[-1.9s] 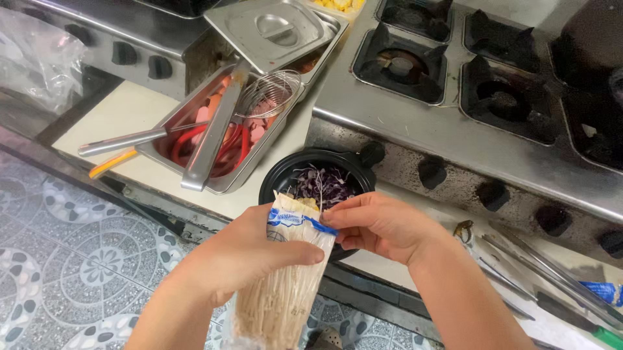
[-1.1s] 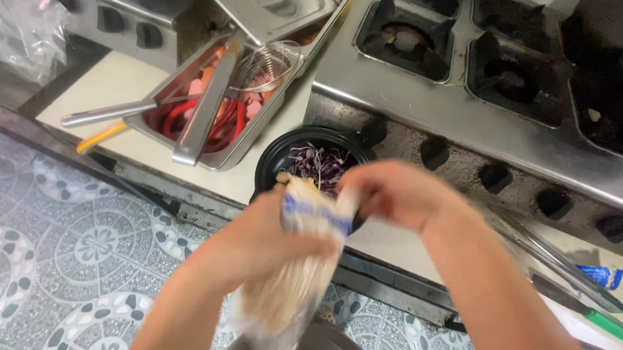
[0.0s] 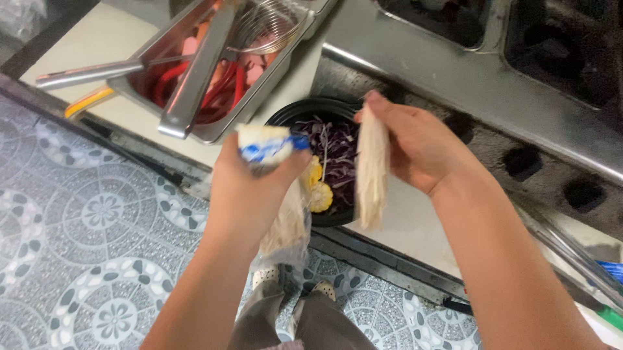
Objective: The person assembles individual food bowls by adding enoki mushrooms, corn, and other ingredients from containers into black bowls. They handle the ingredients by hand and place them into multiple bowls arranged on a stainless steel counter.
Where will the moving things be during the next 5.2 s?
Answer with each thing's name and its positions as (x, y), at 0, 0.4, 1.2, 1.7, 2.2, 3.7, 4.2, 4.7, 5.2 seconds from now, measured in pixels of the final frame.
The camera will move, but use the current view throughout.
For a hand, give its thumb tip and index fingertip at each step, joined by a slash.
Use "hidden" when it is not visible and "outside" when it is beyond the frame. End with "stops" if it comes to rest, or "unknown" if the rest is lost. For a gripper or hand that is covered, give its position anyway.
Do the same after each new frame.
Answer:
clear plastic pack of enoki mushrooms: (277, 197) (330, 151) (330, 145) (327, 142) (332, 140) (261, 213) (275, 220) (312, 201) (370, 190)
small bunch of enoki mushrooms: (372, 163) (368, 158) (371, 159) (375, 146) (374, 148) (347, 171) (352, 176) hidden hidden
small bunch of enoki mushrooms: hidden hidden hidden hidden hidden (288, 208) (302, 213) (342, 202) (503, 164)
left hand: (306, 154)/(276, 137) (371, 119)/(352, 94) (364, 129)/(347, 109) (367, 125)/(356, 103) (367, 115)/(364, 97) (284, 191)/(273, 170) (297, 198)/(287, 177) (342, 178)/(334, 161) (404, 167)/(395, 143)
right hand: (372, 96)/(360, 117) (366, 104)/(356, 101) (368, 112)/(352, 103) (385, 100)/(371, 86) (387, 104)/(372, 85) (359, 169)/(371, 139) (360, 187)/(358, 180) (344, 161)/(341, 160) (523, 102)/(509, 109)

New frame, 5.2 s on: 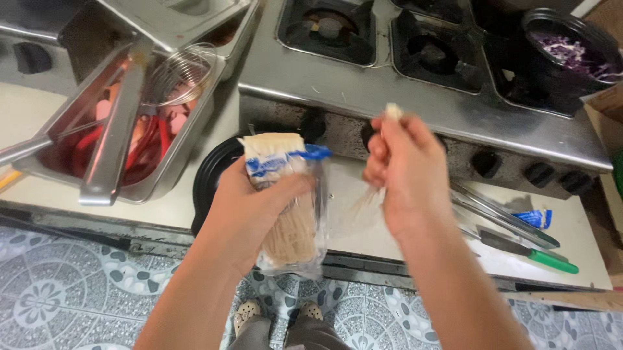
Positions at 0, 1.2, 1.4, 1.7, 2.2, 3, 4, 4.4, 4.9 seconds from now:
clear plastic pack of enoki mushrooms: (288, 206) (329, 217) (323, 209) (311, 223) (383, 180) (577, 134) (544, 129) (568, 124) (570, 147)
small bunch of enoki mushrooms: (382, 160) (374, 171) (381, 166) (416, 141) (505, 171) (609, 42) (525, 55) (547, 44) (547, 44)
left hand: (308, 182)/(300, 164) (342, 188)/(335, 156) (338, 185)/(329, 152) (335, 206)/(323, 176) (415, 161)/(400, 143) (596, 108)/(565, 101) (560, 106)/(528, 101) (581, 95)/(554, 88) (594, 131)/(573, 115)
right hand: (378, 114)/(374, 120) (352, 161)/(344, 167) (358, 156)/(351, 159) (441, 110)/(430, 117) (515, 123)/(503, 117) (607, 29)/(598, 28) (533, 47)/(521, 44) (593, 36)/(581, 39) (583, 123)/(564, 123)

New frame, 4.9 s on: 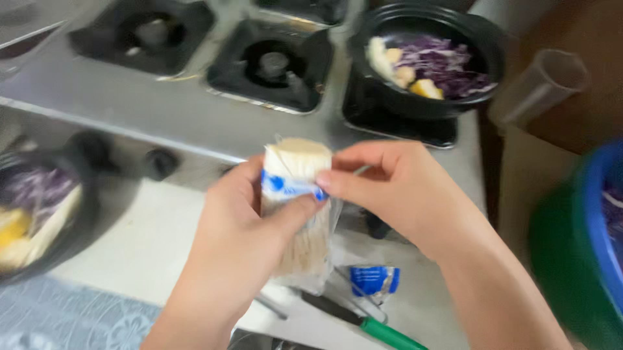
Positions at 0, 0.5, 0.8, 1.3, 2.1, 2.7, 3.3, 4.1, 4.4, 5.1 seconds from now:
clear plastic pack of enoki mushrooms: (300, 216) (205, 305) outside outside outside outside outside outside outside outside
left hand: (315, 198)/(312, 168) (195, 272)/(214, 239) outside outside outside outside outside outside outside outside
right hand: (324, 181)/(326, 176) (215, 239)/(219, 236) (44, 333)/(64, 323) outside outside outside/(1, 294) outside outside outside outside

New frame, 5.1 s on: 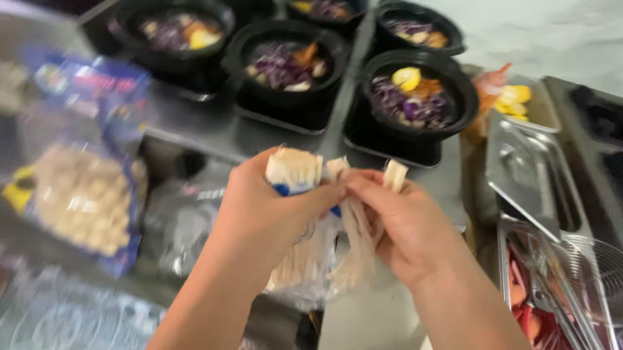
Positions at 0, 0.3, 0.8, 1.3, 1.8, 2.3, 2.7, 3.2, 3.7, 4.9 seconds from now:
clear plastic pack of enoki mushrooms: (304, 228) (281, 175) (278, 174) (350, 163) (380, 169) (359, 202) (339, 198) (302, 179) (291, 181) (305, 146)
small bunch of enoki mushrooms: (365, 219) (384, 188) (547, 179) (454, 118) (430, 111) (438, 109) stops
small bunch of enoki mushrooms: hidden hidden (324, 186) (397, 183) (423, 183) (400, 222) (400, 203) (350, 190) (347, 141) (373, 122)
left hand: (343, 186)/(328, 177) (307, 132)/(304, 123) (304, 132)/(306, 122) (377, 132)/(368, 126) (407, 133)/(395, 132) (392, 177)/(382, 167) (366, 158)/(359, 156) (312, 148)/(305, 128) (296, 138)/(300, 129) (307, 161)/(311, 91)
right hand: (357, 177)/(346, 174) (393, 132)/(378, 139) outside (453, 82)/(464, 86) (430, 121)/(432, 122) (410, 172)/(401, 166) (432, 156)/(419, 159) (323, 133)/(315, 137) (356, 123)/(345, 129) (361, 107)/(350, 114)

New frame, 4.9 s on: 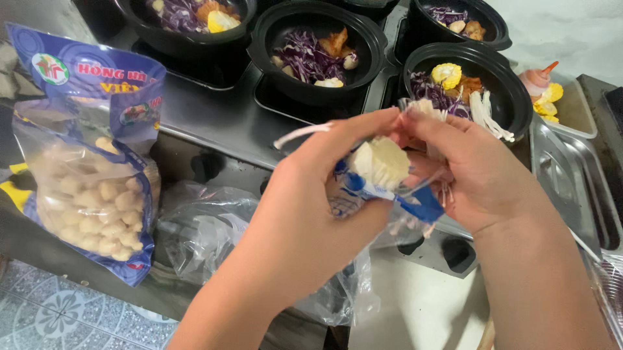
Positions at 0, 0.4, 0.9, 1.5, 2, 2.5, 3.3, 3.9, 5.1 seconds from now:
clear plastic pack of enoki mushrooms: (382, 190) (396, 231) (382, 266) (346, 199) (344, 212) (332, 222) (329, 199) (262, 142) (276, 178)
small bunch of enoki mushrooms: (431, 141) (390, 148) (402, 142) (435, 128) (414, 161) (444, 164) (436, 137) (359, 76) (343, 73)
left hand: (383, 207)/(391, 121) (394, 261)/(435, 192) (384, 276)/(423, 221) (358, 167)/(353, 145) (357, 178)/(359, 162) (333, 180)/(341, 168) (319, 154)/(332, 149) (272, 107)/(288, 109) (282, 140)/(297, 137)
right hand: (419, 123)/(403, 129) (385, 117)/(359, 161) (408, 86)/(405, 103) (409, 140)/(405, 138) (380, 166)/(372, 165) (459, 141)/(445, 139) (462, 107)/(429, 111) (369, 70)/(384, 44) (317, 146)/(317, 142)

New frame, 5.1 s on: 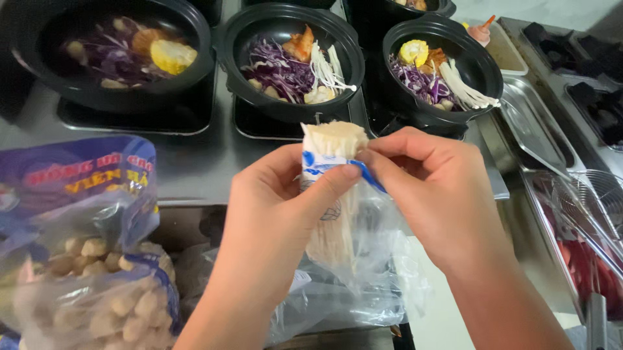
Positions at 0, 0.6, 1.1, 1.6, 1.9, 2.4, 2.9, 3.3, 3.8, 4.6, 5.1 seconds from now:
clear plastic pack of enoki mushrooms: (339, 204) (348, 239) (282, 211) (273, 164) (320, 185) (326, 253) (273, 233) (184, 205) (43, 127) (51, 126) (72, 130)
small bunch of enoki mushrooms: hidden (441, 132) (361, 38) (337, 69) stops
small bunch of enoki mushrooms: hidden hidden hidden hidden hidden hidden (289, 174) (216, 143) (218, 0) (216, 60) (90, 30)
left hand: (350, 169)/(348, 157) (351, 193)/(356, 181) (279, 164)/(284, 164) (267, 121)/(274, 123) (315, 139)/(318, 133) (312, 217)/(314, 203) (244, 190)/(253, 178) (160, 137)/(176, 129) outside/(6, 69) outside/(36, 69) (13, 68)/(61, 64)
right hand: (366, 159)/(358, 154) (473, 123)/(445, 118) (367, 17)/(368, 18) (344, 42)/(350, 45) (335, 142)/(332, 132) (327, 195)/(308, 185) (300, 159)/(287, 158) (222, 129)/(213, 123) outside (226, 62)/(226, 53) (93, 79)/(103, 69)

